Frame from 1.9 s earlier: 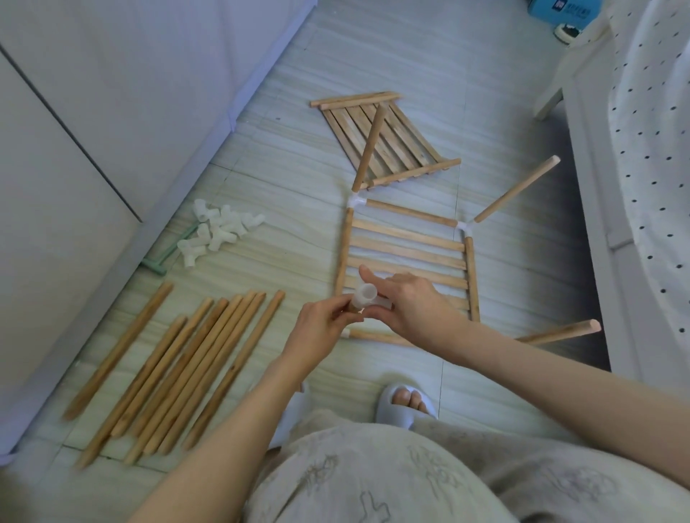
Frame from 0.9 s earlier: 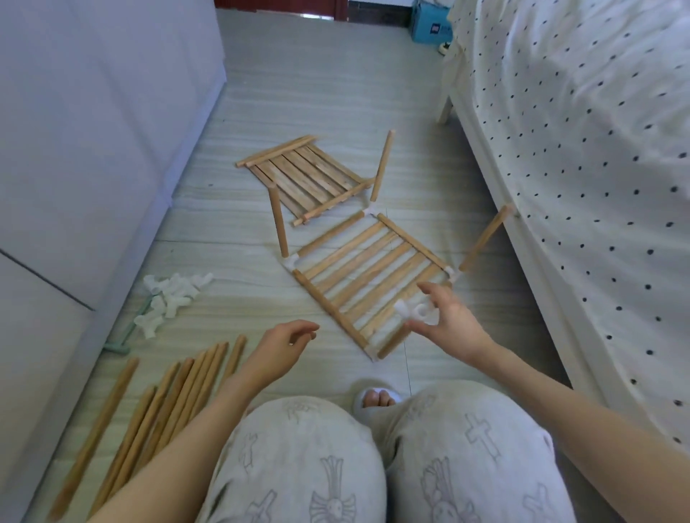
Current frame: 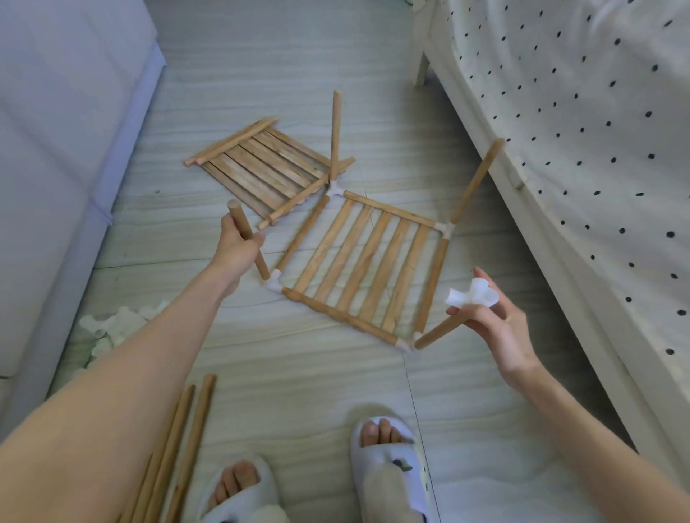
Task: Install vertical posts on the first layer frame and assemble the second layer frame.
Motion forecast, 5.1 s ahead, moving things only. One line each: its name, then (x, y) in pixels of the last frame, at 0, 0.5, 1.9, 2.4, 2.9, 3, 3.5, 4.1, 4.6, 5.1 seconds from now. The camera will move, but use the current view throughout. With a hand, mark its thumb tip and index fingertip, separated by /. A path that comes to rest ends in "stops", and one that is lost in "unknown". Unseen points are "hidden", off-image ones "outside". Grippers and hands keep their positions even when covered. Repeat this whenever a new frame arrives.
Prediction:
wooden rack frame with four posts: (362, 264) (350, 294) (338, 302) (340, 293) stops
white plastic connector: (474, 294) (498, 304) (500, 295) stops
slatted wooden shelf panel: (267, 169) (267, 169) (267, 169) (267, 169) (267, 169) (267, 169) (288, 148) (324, 33) (293, 140) (318, 209)
left hand: (260, 231)/(246, 217) (235, 313)/(246, 324) (232, 370)/(238, 346) (235, 294)/(249, 279) (285, 218)/(281, 197) (285, 214)/(281, 200) (287, 177)/(289, 168) (248, 146)/(270, 111) (297, 282)/(314, 221) (368, 275)/(387, 239)
right hand: (460, 306)/(466, 268) (485, 315)/(473, 314) (461, 319)/(448, 332) (339, 291)/(346, 274) (329, 298)/(334, 257) (329, 298)/(335, 257) (330, 290)/(335, 257) (429, 79)/(400, 93) (410, 207)/(395, 223) (429, 236)/(408, 252)

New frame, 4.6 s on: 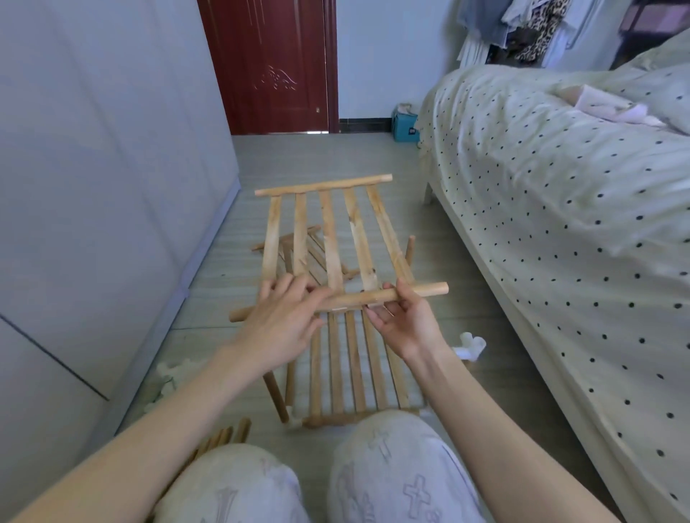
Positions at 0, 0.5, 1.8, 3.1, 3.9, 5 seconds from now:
slatted wooden shelf panel: (330, 243) (340, 283) (355, 317) (365, 342) (365, 342) (362, 353)
left hand: (327, 314)/(338, 282) (370, 322)/(384, 301) (374, 363)/(380, 347) (395, 360)/(387, 364) (398, 362)/(389, 365) (333, 335)/(315, 335)
right hand: (392, 278)/(382, 286) (408, 298)/(394, 307) (471, 331)/(456, 329) (450, 311)/(440, 335) (438, 324)/(439, 333) (415, 346)/(414, 351)

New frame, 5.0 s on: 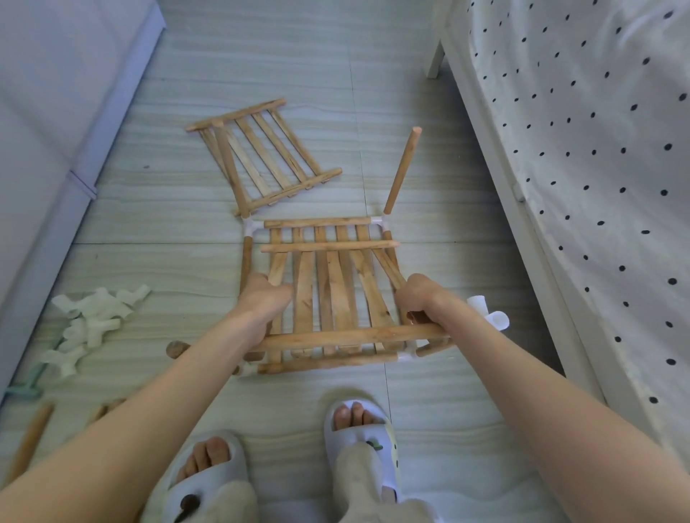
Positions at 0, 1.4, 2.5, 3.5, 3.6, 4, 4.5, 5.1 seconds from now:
white plastic connector: (486, 315) (475, 301) hidden hidden hidden hidden (476, 287) (476, 287)
slatted wooden shelf panel: (334, 291) (331, 260) stops
white plastic connector: (133, 295) (133, 295) (133, 295) (133, 295) (136, 302) (150, 327) (159, 319) (108, 285)
left hand: (293, 282)/(269, 276) (381, 302)/(373, 298) (315, 330)/(329, 315) (121, 308)/(128, 273) (126, 306)/(140, 288) (124, 326)/(141, 309) (157, 322)/(153, 309) (109, 309)/(76, 283)
right hand: (405, 297)/(403, 303) (456, 256)/(439, 278) (420, 267)/(417, 289) (207, 267)/(215, 263) (207, 265)/(214, 260) (208, 268)/(212, 266) (208, 285)/(216, 282) (109, 270)/(98, 267)

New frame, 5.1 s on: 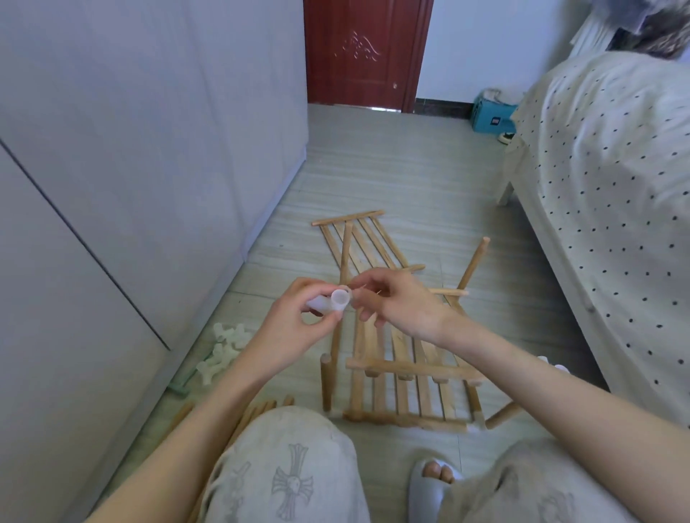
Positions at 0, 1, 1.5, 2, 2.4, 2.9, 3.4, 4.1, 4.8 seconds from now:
slatted wooden shelf panel: (415, 334) (415, 334) (415, 334) (415, 334) (415, 334) (415, 334) (420, 327) stops
white plastic connector: (332, 301) (336, 280) (331, 291) (342, 299) (323, 344) (328, 351) (331, 354) (338, 359) (337, 354)
left hand: (341, 310)/(349, 290) (338, 290)/(330, 273) (337, 311)/(338, 280) (337, 308)/(342, 285) (326, 349)/(330, 327) (329, 354)/(336, 337) (330, 352)/(331, 340) (333, 356)/(338, 349) (335, 341)/(334, 335)
right hand: (353, 289)/(344, 288) (354, 305)/(352, 287) (344, 280)/(337, 273) (358, 294)/(351, 285) (379, 308)/(377, 305) (383, 328)/(381, 318) (356, 373)/(358, 361) (365, 367)/(361, 357) (361, 369)/(358, 359)

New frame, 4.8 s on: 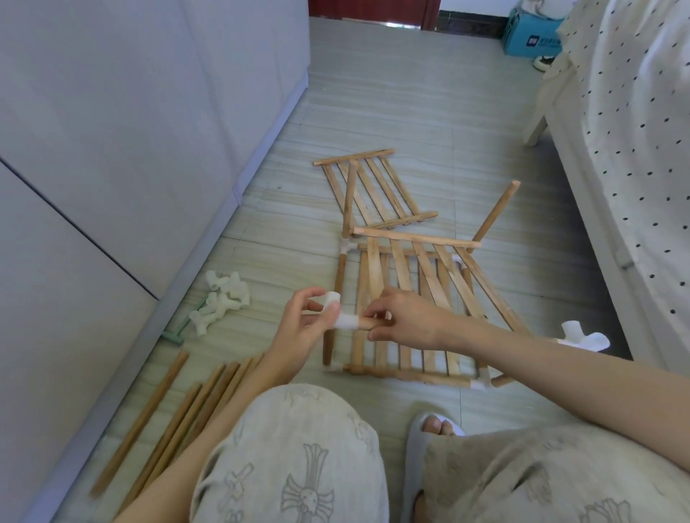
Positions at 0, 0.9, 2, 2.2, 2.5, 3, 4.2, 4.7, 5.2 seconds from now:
slatted wooden shelf panel: (431, 278) (431, 267) (429, 269) (430, 269) (427, 268) (424, 264) (425, 272) stops
white plastic connector: (336, 312) (352, 329) (351, 324) (352, 326) (350, 333) (353, 335) (345, 327) (342, 328) (337, 324)
left hand: (333, 299)/(332, 292) (381, 272)/(389, 284) (377, 274)/(378, 284) (378, 270)/(387, 288) (375, 271)/(384, 296) (363, 265)/(376, 293) (358, 289)/(352, 314) (353, 289)/(348, 326) (347, 282)/(343, 318)
right hand: (362, 330)/(359, 318) (434, 294)/(437, 326) (397, 338)/(405, 331) (399, 339)/(407, 332) (397, 340)/(407, 334) (396, 340)/(408, 337) (349, 335)/(351, 329) (345, 338)/(345, 331) (340, 333)/(343, 329)

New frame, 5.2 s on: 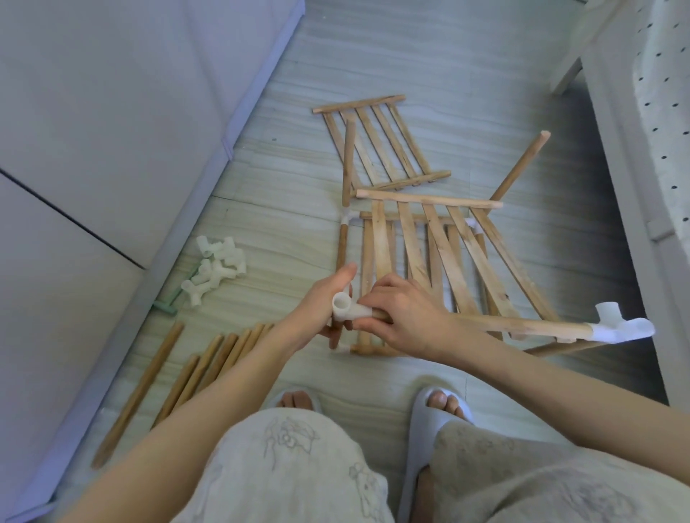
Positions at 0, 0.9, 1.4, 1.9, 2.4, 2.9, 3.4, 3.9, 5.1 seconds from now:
wooden rack frame with four posts: (413, 275) (413, 275) (413, 275) (413, 275) (413, 275) (413, 275) (409, 287) (429, 265) (435, 287)
white plastic connector: (618, 326) (618, 326) (618, 326) (618, 326) (618, 326) (618, 326) (618, 326) (644, 177) (615, 156)
slatted wooden shelf panel: (446, 256) (446, 251) (446, 251) (446, 251) (446, 251) (446, 251) (442, 257) (509, 224) (477, 235)
white plastic connector: (346, 307) (361, 312) (361, 312) (361, 312) (361, 312) (361, 317) (374, 345) (572, 326) (602, 331)
wooden rod: hidden (257, 388) (263, 331) (332, 197) (372, 194) (365, 208) (349, 236) (444, 249) (475, 310)
left hand: (357, 259)/(352, 299) (279, 346)/(268, 326) (287, 262)/(281, 268) (306, 132)/(321, 135) (342, 243)/(352, 251) (359, 303)/(357, 321) (346, 303)/(349, 307) (365, 207)/(364, 172) (478, 324)/(460, 297)
right hand: (349, 318)/(352, 312) (355, 276)/(352, 280) (360, 267)/(353, 270) (344, 219)/(333, 242) (356, 226)/(358, 243) (348, 237)/(355, 249) (342, 275)/(359, 289) (491, 294)/(480, 297) (626, 268)/(579, 273)

